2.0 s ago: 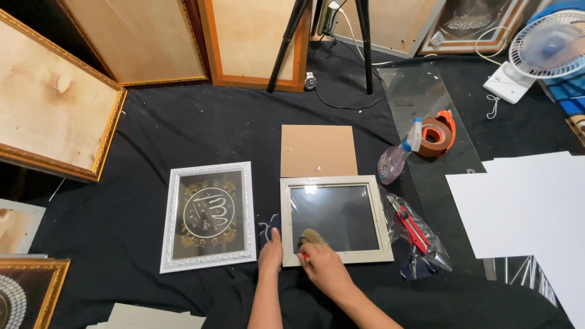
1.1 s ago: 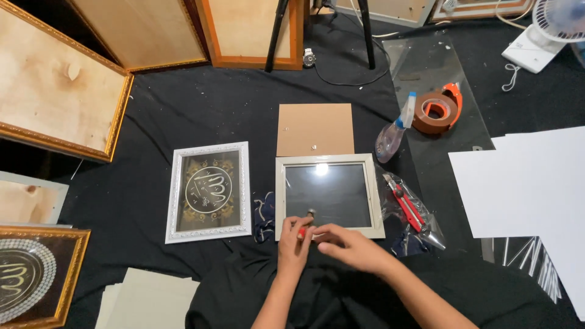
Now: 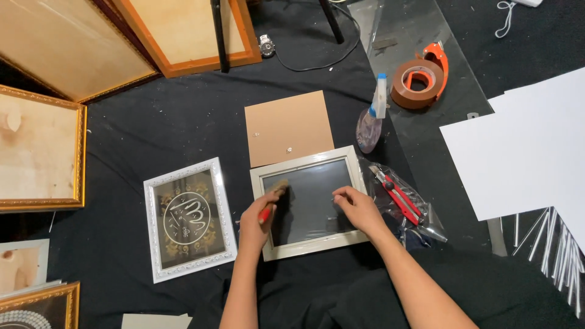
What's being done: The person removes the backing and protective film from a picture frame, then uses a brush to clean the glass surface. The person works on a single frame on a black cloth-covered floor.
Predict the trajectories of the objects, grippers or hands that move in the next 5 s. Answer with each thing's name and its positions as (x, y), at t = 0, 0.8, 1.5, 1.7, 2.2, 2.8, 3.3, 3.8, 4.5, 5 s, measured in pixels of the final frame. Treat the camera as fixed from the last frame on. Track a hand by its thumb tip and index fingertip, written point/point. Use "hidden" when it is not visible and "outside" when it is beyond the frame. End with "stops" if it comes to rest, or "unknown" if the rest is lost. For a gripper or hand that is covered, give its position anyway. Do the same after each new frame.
red-handled paintbrush: (272, 201) (301, 234) (314, 207) (317, 190) (325, 178) (336, 190) (333, 187) (347, 236) (351, 222) (292, 227)
left hand: (274, 205)/(278, 198) (303, 242)/(305, 241) (317, 211)/(320, 206) (324, 197)/(325, 192) (331, 183)/(332, 178) (338, 203)/(345, 197) (331, 197)/(339, 197) (337, 254)/(350, 252) (349, 226)/(355, 221) (292, 225)/(295, 223)
right hand: (337, 198)/(334, 196) (346, 187)/(339, 189) (351, 182)/(343, 182) (356, 183)/(349, 181) (361, 179)/(354, 177) (364, 176)/(356, 173) (365, 176)/(357, 173) (365, 178)/(356, 176) stops

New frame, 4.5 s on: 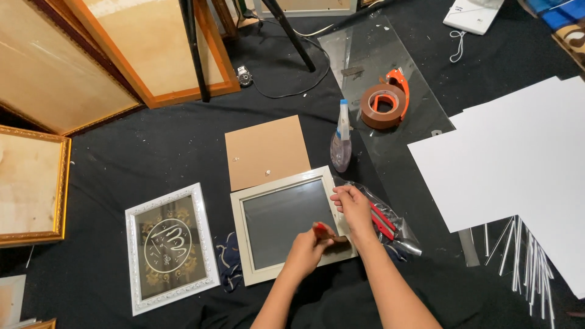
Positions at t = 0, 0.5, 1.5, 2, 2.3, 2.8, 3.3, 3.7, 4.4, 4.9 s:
red-handled paintbrush: (330, 238) (274, 245) (246, 258) (242, 219) (244, 219) (244, 193) (259, 179) (314, 189) (267, 198) (250, 211)
left hand: (328, 241)/(333, 237) (273, 244)/(277, 242) (248, 251)/(244, 258) (242, 215)/(231, 210) (250, 216)/(238, 210) (248, 195)/(239, 193) (262, 184)/(259, 181) (317, 195)/(319, 190) (266, 204)/(267, 196) (248, 208)/(244, 212)
right hand: (341, 193)/(333, 191) (338, 194)/(330, 193) (332, 194)/(325, 193) (332, 196)/(325, 195) (330, 198)/(323, 196) (328, 198)/(320, 197) (331, 195)/(324, 193) (339, 191)/(332, 188) stops

